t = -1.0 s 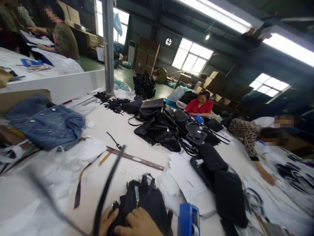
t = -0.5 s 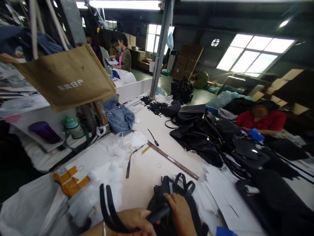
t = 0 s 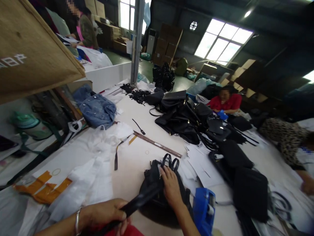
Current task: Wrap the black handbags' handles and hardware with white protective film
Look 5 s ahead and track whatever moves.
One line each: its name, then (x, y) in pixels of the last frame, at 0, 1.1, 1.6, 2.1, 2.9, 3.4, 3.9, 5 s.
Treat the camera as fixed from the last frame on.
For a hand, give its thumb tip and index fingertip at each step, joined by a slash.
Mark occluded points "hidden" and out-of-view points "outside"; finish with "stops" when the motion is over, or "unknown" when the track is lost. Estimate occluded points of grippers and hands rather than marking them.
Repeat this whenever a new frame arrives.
black handbag with gold zipper: (163, 194) (165, 196) (165, 196) (165, 196) (165, 196) (165, 196) (165, 196) (159, 184)
translucent white film sleeve: hidden hidden hidden hidden hidden (115, 181) (116, 178) (111, 176)
right hand: (168, 182)/(161, 169) (211, 225)/(207, 228) unknown

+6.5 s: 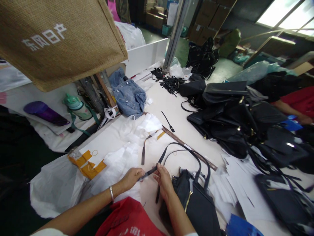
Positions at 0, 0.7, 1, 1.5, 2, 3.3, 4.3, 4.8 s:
translucent white film sleeve: (143, 177) (153, 171) (155, 170) (160, 160) (158, 160) (144, 150) stops
translucent white film sleeve: hidden hidden hidden hidden hidden hidden (149, 173) (144, 169)
left hand: (146, 172)/(144, 180) (154, 166)/(154, 171) (155, 166)/(155, 170) (171, 159)/(171, 162) (172, 156)/(171, 158) (136, 177)/(138, 169) (146, 176)/(146, 175) (145, 169)/(144, 171)
right hand: (158, 165)/(157, 169) (161, 168)/(162, 169) (163, 169)/(164, 169) (178, 163)/(178, 164) (176, 161)/(174, 162) (148, 189)/(147, 186) (155, 172)/(155, 177) (161, 174)/(162, 174)

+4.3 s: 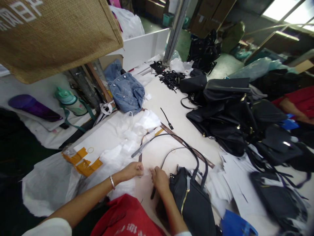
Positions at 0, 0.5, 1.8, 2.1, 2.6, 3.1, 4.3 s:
black handbag with gold zipper: (190, 202) (190, 199) (192, 200) (191, 200) (192, 200) (193, 198) (194, 189)
translucent white film sleeve: (141, 148) (141, 148) (141, 148) (141, 148) (141, 148) (141, 148) (157, 144)
translucent white film sleeve: (147, 171) (142, 167) (148, 168) (146, 170) (154, 168) (154, 167) (151, 159)
left hand: (144, 175)/(143, 173) (142, 168)/(141, 169) (149, 172)/(149, 168) (148, 168)/(146, 169) (155, 166)/(154, 168) (156, 166)/(156, 170) (151, 146)/(151, 148)
right hand: (152, 170)/(153, 174) (159, 172)/(160, 172) (164, 163)/(164, 162) (164, 163)/(165, 161) (163, 165)/(160, 164) (169, 164)/(168, 164) (163, 158)/(161, 157)

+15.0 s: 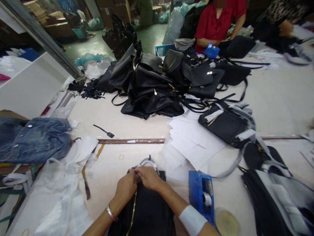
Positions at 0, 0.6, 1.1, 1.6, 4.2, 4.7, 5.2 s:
black handbag with gold zipper: (144, 207) (144, 208) (147, 207) (146, 206) (133, 222) (140, 214) (144, 216)
translucent white film sleeve: hidden hidden hidden hidden hidden (137, 143) (132, 154)
left hand: (134, 176)/(135, 175) (137, 174)/(137, 174) (140, 173)/(141, 170) (139, 174)/(140, 173) unknown
right hand: (140, 174)/(134, 171) (149, 174)/(147, 174) (152, 175)/(146, 173) (147, 170)/(141, 164) (132, 181)/(133, 184) (179, 184)/(174, 174) (181, 181)/(175, 176)

